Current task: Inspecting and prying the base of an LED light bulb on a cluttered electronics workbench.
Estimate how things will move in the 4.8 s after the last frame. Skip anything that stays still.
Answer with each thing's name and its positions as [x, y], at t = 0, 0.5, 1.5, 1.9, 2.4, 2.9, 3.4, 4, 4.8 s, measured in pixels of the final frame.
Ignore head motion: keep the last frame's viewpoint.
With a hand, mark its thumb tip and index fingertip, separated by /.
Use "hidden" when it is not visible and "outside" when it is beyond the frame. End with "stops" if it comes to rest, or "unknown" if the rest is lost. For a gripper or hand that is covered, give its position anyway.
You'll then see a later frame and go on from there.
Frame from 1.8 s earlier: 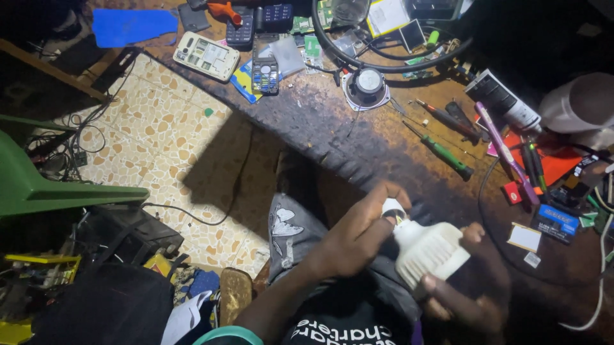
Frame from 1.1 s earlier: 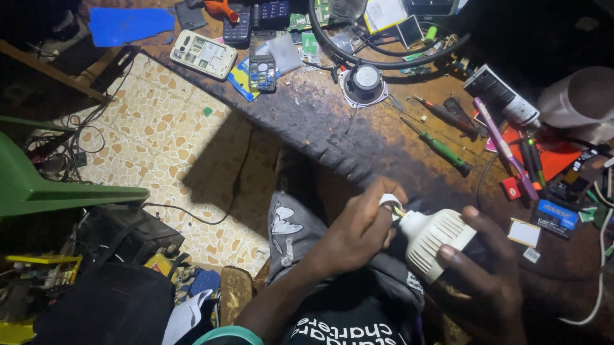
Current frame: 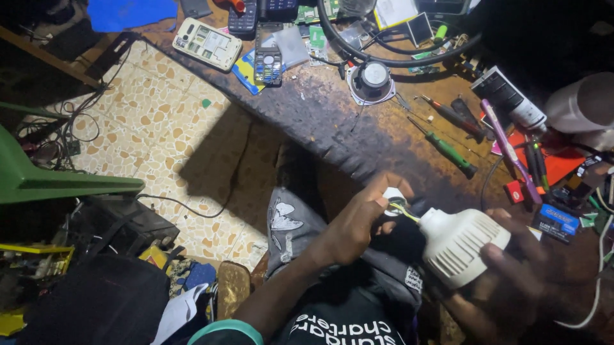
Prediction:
white LED light bulb: [459, 244] [449, 236] [450, 240] [447, 238] [452, 238] [443, 247] [445, 247] [440, 248] [432, 236]
left hand: [385, 201]/[410, 199] [391, 204]/[415, 195] [396, 212]/[418, 198] [397, 209]/[418, 200] [400, 206]/[418, 202] [402, 206]/[420, 203] [402, 209]/[421, 204] [396, 214]/[417, 201] [394, 205]/[410, 196]
right hand: [442, 281]/[490, 250] [415, 265]/[478, 236] [423, 275]/[488, 225] [421, 272]/[478, 227] [423, 273]/[479, 226] [431, 293]/[464, 250] [441, 285]/[466, 254] [439, 284]/[443, 262] [432, 267]/[428, 250]

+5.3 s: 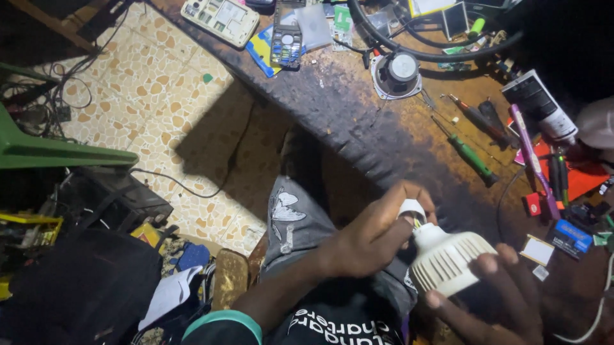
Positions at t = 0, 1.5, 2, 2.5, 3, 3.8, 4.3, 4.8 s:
white LED light bulb: [448, 258] [463, 279] [459, 274] [452, 226] [432, 175] [401, 135] [434, 162] [432, 157]
left hand: [411, 219]/[429, 209] [410, 235]/[431, 220] [412, 234]/[433, 218] [404, 195]/[417, 187] [396, 150]/[406, 140] [393, 144]/[406, 126] [393, 135]/[400, 123] [391, 138]/[402, 126]
right hand: [452, 290]/[433, 295] [471, 317]/[466, 320] [460, 316]/[467, 311] [460, 251]/[487, 215] [420, 214]/[439, 167] [411, 164]/[398, 134] [494, 156]/[490, 137] [476, 165]/[480, 154]

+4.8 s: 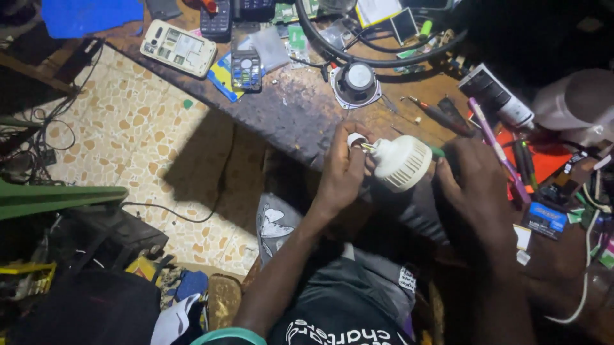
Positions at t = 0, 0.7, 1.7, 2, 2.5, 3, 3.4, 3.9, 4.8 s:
white LED light bulb: [399, 161] [399, 162] [402, 155] [397, 153] [397, 147] [395, 153] stops
green-handled screwdriver: [438, 152] [432, 186] [369, 184] [404, 189] [406, 145] [399, 144] stops
left hand: [358, 147]/[366, 134] [359, 147]/[365, 132] [357, 147]/[368, 134] [359, 145]/[372, 128] [362, 138]/[371, 96] [360, 141]/[375, 103] [362, 143]/[380, 109] stops
right hand: [444, 163]/[447, 152] [457, 198]/[455, 177] [398, 200]/[399, 182] [434, 198]/[434, 181] [437, 152]/[431, 137] [435, 150]/[425, 135] [434, 156]/[425, 138] stops

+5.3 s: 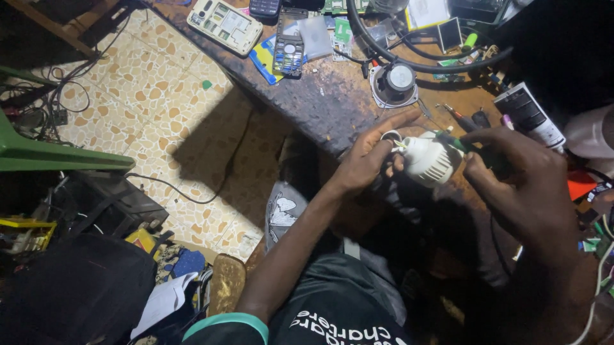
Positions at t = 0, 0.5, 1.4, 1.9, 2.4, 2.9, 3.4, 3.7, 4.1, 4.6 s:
green-handled screwdriver: [453, 143] [452, 145] [437, 171] [437, 163] [435, 162] [433, 162] [428, 162] stops
left hand: [396, 140]/[418, 114] [396, 141]/[417, 111] [395, 146]/[413, 137] [397, 147]/[413, 139] [396, 148]/[415, 139] stops
right hand: [468, 162]/[463, 143] [468, 163]/[464, 142] [454, 194]/[451, 174] [448, 185]/[445, 165] [449, 184]/[445, 164] [445, 184]/[442, 164] [434, 184]/[439, 170] [431, 182]/[445, 176] [441, 181]/[446, 183] [437, 189]/[441, 164]

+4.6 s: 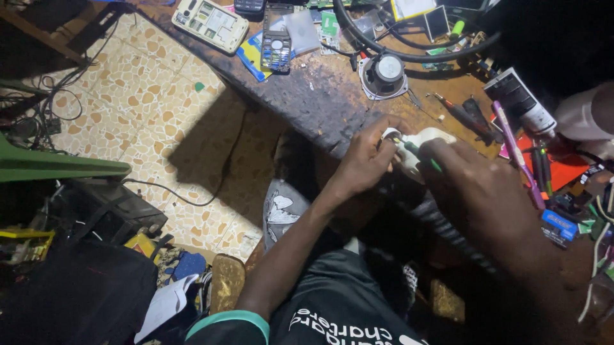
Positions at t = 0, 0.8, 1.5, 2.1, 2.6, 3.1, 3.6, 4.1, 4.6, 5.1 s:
white LED light bulb: [422, 148] [415, 147] [413, 151] [408, 150] [419, 148] [418, 150] [416, 146] [432, 155] [438, 150] [443, 152]
green-handled screwdriver: [418, 152] [417, 149] [415, 147] [411, 142] [424, 153] [481, 123] [454, 133] hidden hidden hidden
left hand: [390, 144]/[408, 134] [387, 136]/[388, 115] [388, 139]/[396, 128] [388, 139]/[398, 132] [384, 137]/[394, 126] [379, 139]/[390, 129] [373, 127]/[391, 126] [393, 131]/[404, 129] [407, 139]/[390, 107] [420, 141]/[404, 115]
right hand: [428, 179]/[432, 154] [426, 171]/[431, 150] [430, 156]/[447, 161] [425, 160]/[438, 163] [436, 168]/[442, 153] [499, 147]/[494, 126] [462, 144]/[475, 116] [405, 166]/[469, 125] [405, 164]/[473, 126] [410, 163]/[474, 129]

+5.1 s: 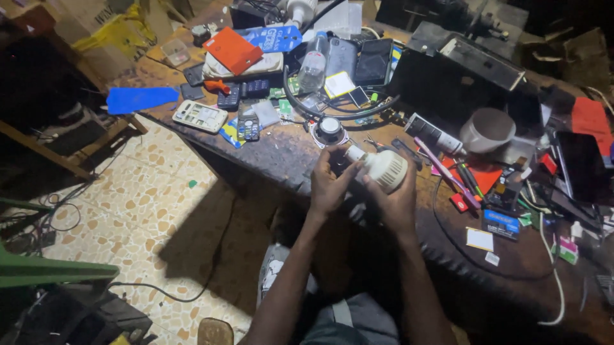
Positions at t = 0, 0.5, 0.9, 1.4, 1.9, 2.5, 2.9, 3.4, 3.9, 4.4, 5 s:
left hand: [364, 165]/[348, 149] [356, 158]/[347, 151] [351, 157]/[345, 152] [353, 157]/[349, 154] [348, 155]/[345, 154] [343, 153]/[342, 155] [349, 154]/[346, 156] [352, 155]/[348, 156] [352, 159]/[355, 148] [344, 161]/[348, 148] [346, 164]/[349, 147]
right hand: [360, 180]/[400, 149] [354, 186]/[402, 153] [355, 189]/[403, 157] [356, 188]/[400, 157] [358, 188]/[402, 159] [357, 187]/[402, 158] [355, 188]/[399, 154] [356, 188]/[399, 156] [353, 191]/[400, 157] [347, 196]/[394, 158] [363, 193]/[386, 165]

